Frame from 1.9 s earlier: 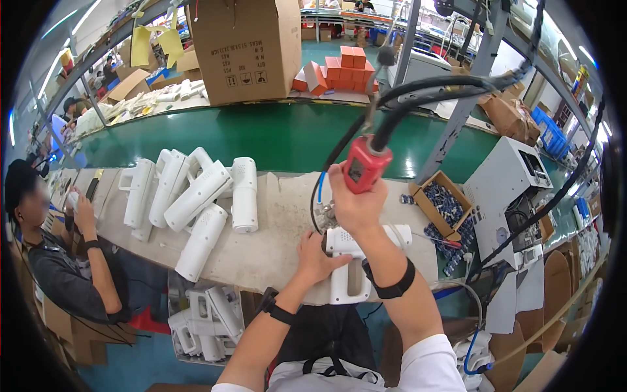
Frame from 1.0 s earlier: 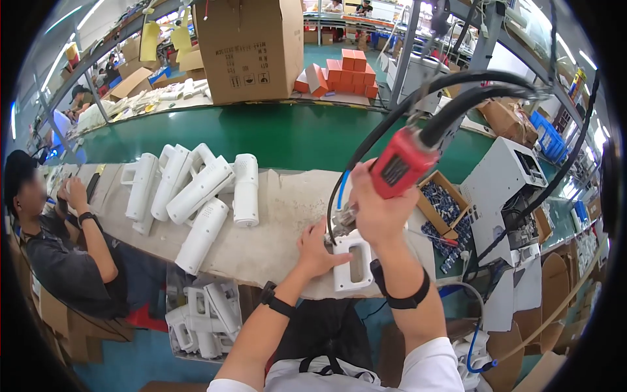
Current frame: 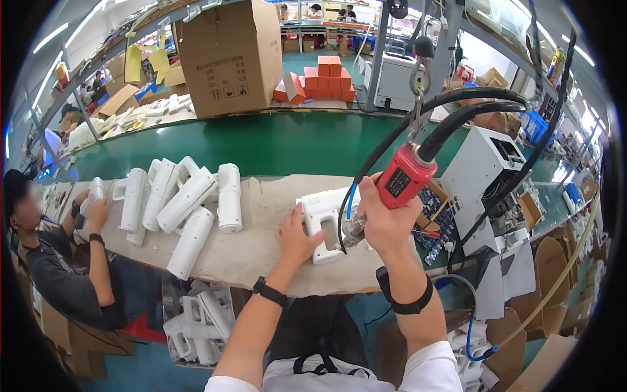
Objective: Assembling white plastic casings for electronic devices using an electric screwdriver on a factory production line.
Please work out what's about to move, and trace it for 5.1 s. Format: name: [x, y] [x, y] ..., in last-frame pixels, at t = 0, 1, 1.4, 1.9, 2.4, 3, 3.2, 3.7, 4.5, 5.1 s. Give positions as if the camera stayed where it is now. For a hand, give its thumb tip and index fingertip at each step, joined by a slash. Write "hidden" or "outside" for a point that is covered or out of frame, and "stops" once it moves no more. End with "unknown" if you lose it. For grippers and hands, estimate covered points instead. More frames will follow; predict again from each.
red electric screwdriver: [403, 179] [328, 198] [391, 112] [325, 113] [412, 152] [415, 166] [439, 174] [458, 175] [374, 192] [430, 165]
white plastic casing: [331, 214] [338, 207] [273, 231] [447, 377] hidden hidden hidden hidden hidden hidden
white plastic casing: [187, 197] [187, 197] [187, 197] [187, 197] [187, 197] [227, 177] [272, 213] [317, 245] [312, 248] [311, 246]
left hand: [323, 234]/[299, 205] [316, 225]/[301, 208] [251, 255]/[231, 229] [406, 352]/[412, 338] [198, 235]/[181, 206] [207, 213]/[209, 185] [252, 253]/[257, 227] [327, 271]/[342, 247] [352, 260]/[337, 242] [359, 252]/[346, 229]
right hand: [363, 180]/[368, 183] [301, 202]/[305, 207] [371, 118]/[375, 107] [326, 144]/[340, 136] [370, 152]/[374, 153] [370, 169]/[375, 166] [394, 169]/[396, 169] [418, 172]/[420, 171] [354, 189]/[361, 191] [394, 162]/[394, 165]

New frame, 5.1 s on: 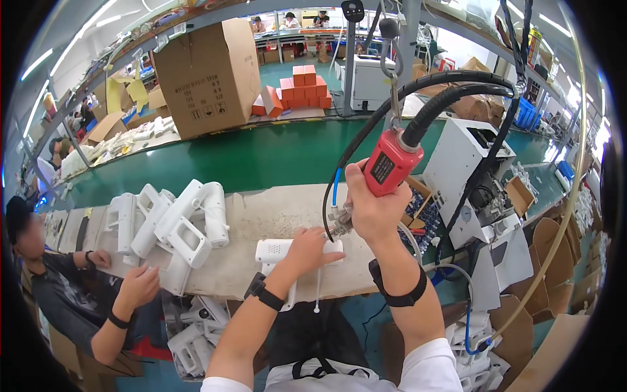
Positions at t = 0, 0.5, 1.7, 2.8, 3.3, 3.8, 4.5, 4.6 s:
red electric screwdriver: [390, 165] [406, 170] [398, 170] [397, 175] [356, 168] [339, 174] [344, 188] [341, 185]
white plastic casing: [294, 255] [275, 258] [283, 253] stops
left hand: [342, 257]/[327, 235] [308, 265]/[305, 241] [333, 252]/[324, 227] [318, 247]/[325, 234] [324, 260]/[307, 241] [324, 261]/[304, 243] [306, 264]/[297, 234] [288, 264]/[275, 230]
right hand: [352, 167]/[354, 170] [368, 174]/[370, 174] [356, 171]/[359, 172] [335, 177]/[340, 175] [325, 172]/[327, 174] [314, 176]/[319, 182] [318, 194]/[322, 199] [316, 189]/[320, 193]

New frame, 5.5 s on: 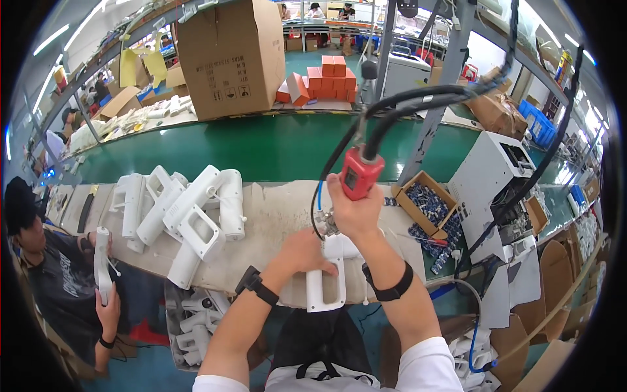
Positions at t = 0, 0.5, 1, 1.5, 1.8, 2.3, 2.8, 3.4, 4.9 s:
red electric screwdriver: [359, 175] [375, 191] [382, 155] [339, 164] [379, 164] [331, 185] [357, 182] [431, 188] [422, 150]
white plastic casing: [333, 255] [338, 251] [350, 254] [347, 255] [347, 247] [349, 244] [349, 245] [340, 221] [316, 232]
left hand: [334, 272]/[320, 235] [341, 266]/[326, 235] [334, 268]/[312, 234] [335, 266]/[316, 239] [337, 262]/[312, 235] [341, 268]/[322, 235] [340, 266]/[317, 228] [332, 243]/[307, 209] [306, 246]/[283, 217]
right hand: [331, 174]/[336, 180] [344, 193]/[348, 200] [336, 162]/[341, 166] [312, 168]/[317, 174] [330, 169]/[334, 174] [304, 189]/[310, 193] [329, 184]/[332, 192] [383, 191]/[388, 191] [385, 154]/[387, 157]

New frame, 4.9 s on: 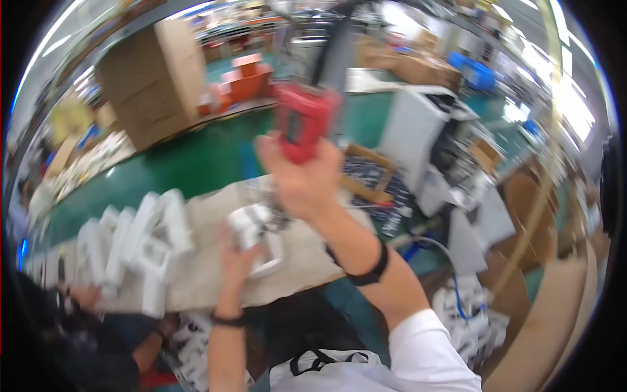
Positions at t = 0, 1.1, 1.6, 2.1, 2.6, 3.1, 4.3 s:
red electric screwdriver: [302, 122] [327, 129] [326, 143] [343, 142] [332, 136] [316, 148] [318, 155]
white plastic casing: [145, 235] [145, 235] [140, 236] [238, 261] [254, 257] [260, 262] [263, 253]
left hand: [253, 246]/[225, 225] [216, 297]/[208, 267] [181, 263]/[164, 240] [258, 315]/[261, 296] [291, 254]/[270, 242] [297, 261]/[278, 248] [268, 274]/[248, 245]
right hand: [265, 139]/[270, 140] [290, 148]/[296, 149] [283, 160]/[285, 157] [300, 156]/[304, 153] [288, 150]/[294, 149] [282, 161]/[286, 162] [279, 169]/[285, 170]

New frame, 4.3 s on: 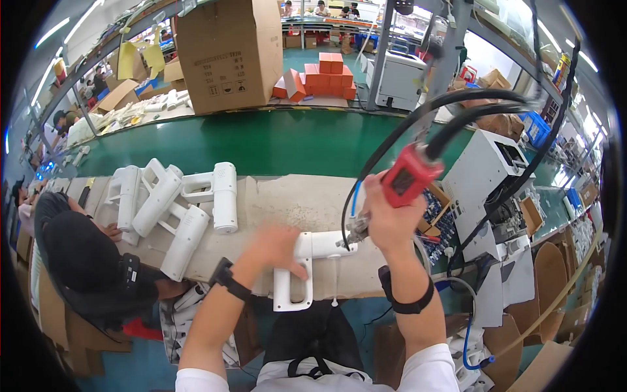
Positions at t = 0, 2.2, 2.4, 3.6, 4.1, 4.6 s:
red electric screwdriver: [408, 177] [337, 148] [330, 154] [351, 164] [364, 163] [357, 159]
white plastic casing: [307, 250] [337, 245] [336, 244] [334, 238] stops
left hand: [305, 272]/[294, 238] [326, 265]/[302, 230] [325, 265]/[302, 231] [325, 260]/[299, 223] [315, 243]/[312, 236] [311, 242]/[309, 229]
right hand: [367, 179]/[371, 180] [304, 155]/[308, 162] [302, 159]/[305, 167] [312, 171]/[316, 173] [313, 170]/[318, 170] [309, 166]/[314, 167]

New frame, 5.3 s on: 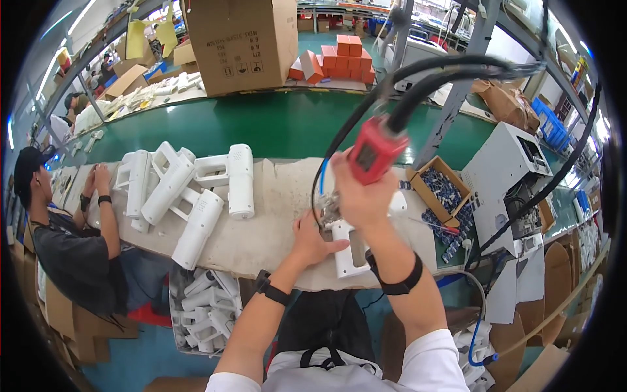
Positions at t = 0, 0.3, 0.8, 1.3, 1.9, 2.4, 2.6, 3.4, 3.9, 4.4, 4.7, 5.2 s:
red electric screwdriver: [374, 152] [379, 140] [433, 150] [436, 161] [422, 155] [352, 176] [397, 123] [355, 96] [473, 155] [467, 167] [461, 170] [473, 182]
white plastic casing: [357, 223] [344, 222] [352, 207] [344, 196] [339, 196] [339, 198] [310, 212] [482, 391] hidden hidden hidden hidden
white plastic casing: [197, 228] [197, 228] [197, 228] [197, 228] [197, 228] [197, 228] [197, 228] [197, 228] [197, 228] [200, 219] [210, 226] [265, 259]
left hand: [345, 245]/[325, 209] [341, 244]/[316, 206] [350, 231]/[321, 197] [338, 223]/[313, 191] [335, 221]/[315, 188] [330, 218]/[313, 191] [292, 223]/[273, 196] [407, 375]/[426, 358] [240, 263]/[235, 234] [202, 258]/[186, 223] [209, 267]/[195, 228] [265, 305]/[247, 264]
right hand: [337, 153]/[341, 160] [338, 149]/[344, 151] [384, 149]/[388, 148] [392, 162]/[397, 163] [364, 165]/[368, 168] [319, 184]/[324, 186] [371, 141]/[376, 135] [350, 148]/[370, 136] [425, 151]/[426, 151] [421, 162]/[424, 156] [414, 166]/[416, 160] [424, 179]/[424, 174]

